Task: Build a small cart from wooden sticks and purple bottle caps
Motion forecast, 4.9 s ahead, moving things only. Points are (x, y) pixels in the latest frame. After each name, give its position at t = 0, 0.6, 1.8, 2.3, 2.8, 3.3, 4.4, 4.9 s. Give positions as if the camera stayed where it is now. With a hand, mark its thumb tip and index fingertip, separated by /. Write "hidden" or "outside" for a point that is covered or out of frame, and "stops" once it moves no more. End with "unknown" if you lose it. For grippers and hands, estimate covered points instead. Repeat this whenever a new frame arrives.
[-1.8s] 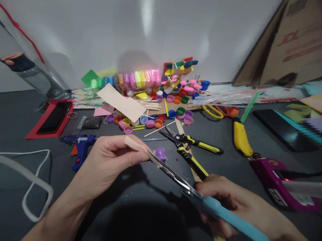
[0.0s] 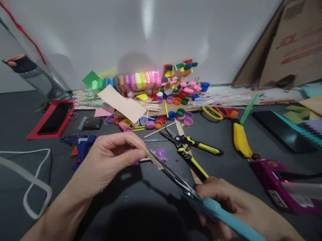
narrow beige paper strip: (146, 151) (146, 150) (145, 151) (144, 151) (146, 152) (147, 151) (146, 157) (128, 136)
left hand: (147, 150)/(145, 156) (146, 148)/(145, 152) (145, 150)/(144, 157) (145, 151)/(144, 159) (144, 148)/(144, 153) (147, 147)/(146, 153) (143, 151)/(145, 154) (125, 129)/(126, 137)
right hand: (209, 232)/(201, 225) (206, 230)/(198, 222) (213, 232)/(199, 220) (212, 236)/(205, 226) (216, 236)/(201, 226) (199, 229)/(196, 226) (195, 234)/(198, 227) (202, 224)/(204, 209)

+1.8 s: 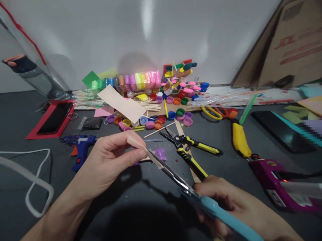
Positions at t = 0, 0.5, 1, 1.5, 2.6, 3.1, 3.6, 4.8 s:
light blue-handled scissors: (194, 195) (194, 196) (194, 197) (195, 199) (193, 203) (199, 195) (225, 142) (234, 150)
narrow beige paper strip: (145, 151) (144, 151) (146, 152) (148, 151) (146, 157) (128, 136) (150, 143) (160, 161)
narrow beige paper strip: hidden hidden hidden hidden hidden (128, 138) (150, 144) hidden
left hand: (145, 150)/(144, 157) (145, 151)/(144, 159) (144, 148)/(145, 153) (147, 147)/(146, 153) (143, 151)/(146, 154) (125, 129)/(127, 137) (147, 143)/(147, 141) (162, 160)/(161, 166)
right hand: (213, 231)/(199, 220) (212, 235)/(205, 226) (216, 234)/(201, 226) (199, 228)/(196, 225) (195, 233)/(198, 226) (202, 223)/(204, 209) (234, 151)/(243, 156) (157, 159)/(162, 166)

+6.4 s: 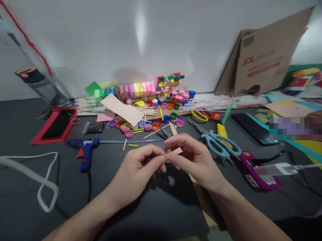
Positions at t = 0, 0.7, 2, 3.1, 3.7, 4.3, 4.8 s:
narrow beige paper strip: (172, 154) (169, 152) (170, 173) (172, 177) (169, 174) stops
narrow beige paper strip: (171, 155) (168, 154) (167, 176) (169, 179) (165, 173) (165, 171) (163, 172)
left hand: (166, 155)/(167, 164) (167, 153)/(169, 158) (167, 162)/(164, 169) (166, 156)/(165, 160) (166, 154)/(164, 158) stops
right hand: (166, 154)/(165, 150) (168, 153)/(171, 163) (165, 164)/(172, 166) (167, 158)/(171, 165) (167, 160)/(170, 167) (166, 160)/(168, 163) (165, 161)/(170, 167)

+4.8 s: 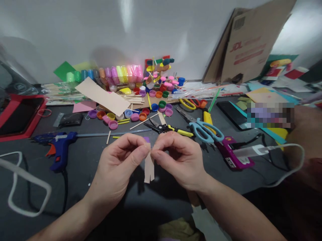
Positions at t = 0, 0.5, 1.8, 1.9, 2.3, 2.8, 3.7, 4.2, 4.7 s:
narrow beige paper strip: (152, 166) (151, 163) (152, 160) (152, 160) (153, 157) (152, 156) (152, 151) stops
narrow beige paper strip: (147, 165) (148, 161) (148, 158) (148, 158) (149, 156) (147, 155) (146, 150) stops

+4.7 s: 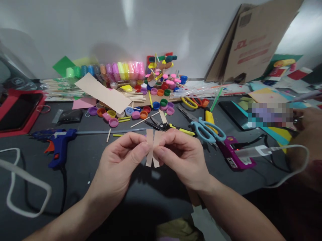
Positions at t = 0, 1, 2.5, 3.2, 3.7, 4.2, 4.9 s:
light blue-handled scissors: (201, 126) (201, 126) (201, 126) (201, 126) (200, 126) (213, 130) (152, 137)
narrow beige paper strip: (155, 149) (156, 143) (161, 135) (138, 149) (128, 154) (111, 153) (120, 146)
narrow beige paper strip: (149, 148) (149, 143) (109, 138) hidden hidden hidden (102, 140)
left hand: (152, 142)/(148, 149) (155, 140)/(152, 147) (106, 130)/(108, 133) (135, 140)/(133, 145) (128, 139)/(125, 140) (120, 140)/(111, 138) (126, 145)/(124, 148)
right hand: (152, 147)/(157, 155) (151, 145)/(158, 152) (157, 129)/(160, 133) (165, 127)/(164, 129) (205, 133)/(208, 133) (205, 144)/(206, 138) (147, 158)/(148, 158)

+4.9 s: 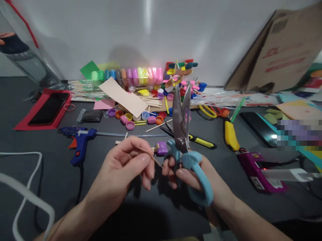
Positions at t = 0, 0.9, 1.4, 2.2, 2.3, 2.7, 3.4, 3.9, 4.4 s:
light blue-handled scissors: (183, 151) (190, 140) (221, 124) (225, 140) stops
narrow beige paper strip: (152, 157) (158, 163) (153, 162) (148, 169) (148, 169) (143, 164) (179, 135) (174, 139) (170, 158)
short wooden stick: (125, 137) (125, 137) (125, 137) hidden hidden hidden hidden hidden (153, 154)
left hand: (153, 154)/(150, 157) (159, 150)/(153, 155) (148, 171)/(149, 172) (140, 146)/(141, 146) (132, 138)/(134, 136) (135, 139)/(137, 134) (131, 138)/(133, 137) (127, 134)/(125, 137) (156, 155)/(151, 145)
right hand: (172, 170)/(169, 168) (168, 154)/(170, 151) (221, 134)/(225, 132) (199, 143)/(197, 141) (174, 157)/(171, 156) (157, 166)/(156, 167) (184, 140)/(184, 150) (179, 142)/(181, 152) (175, 154)/(175, 159)

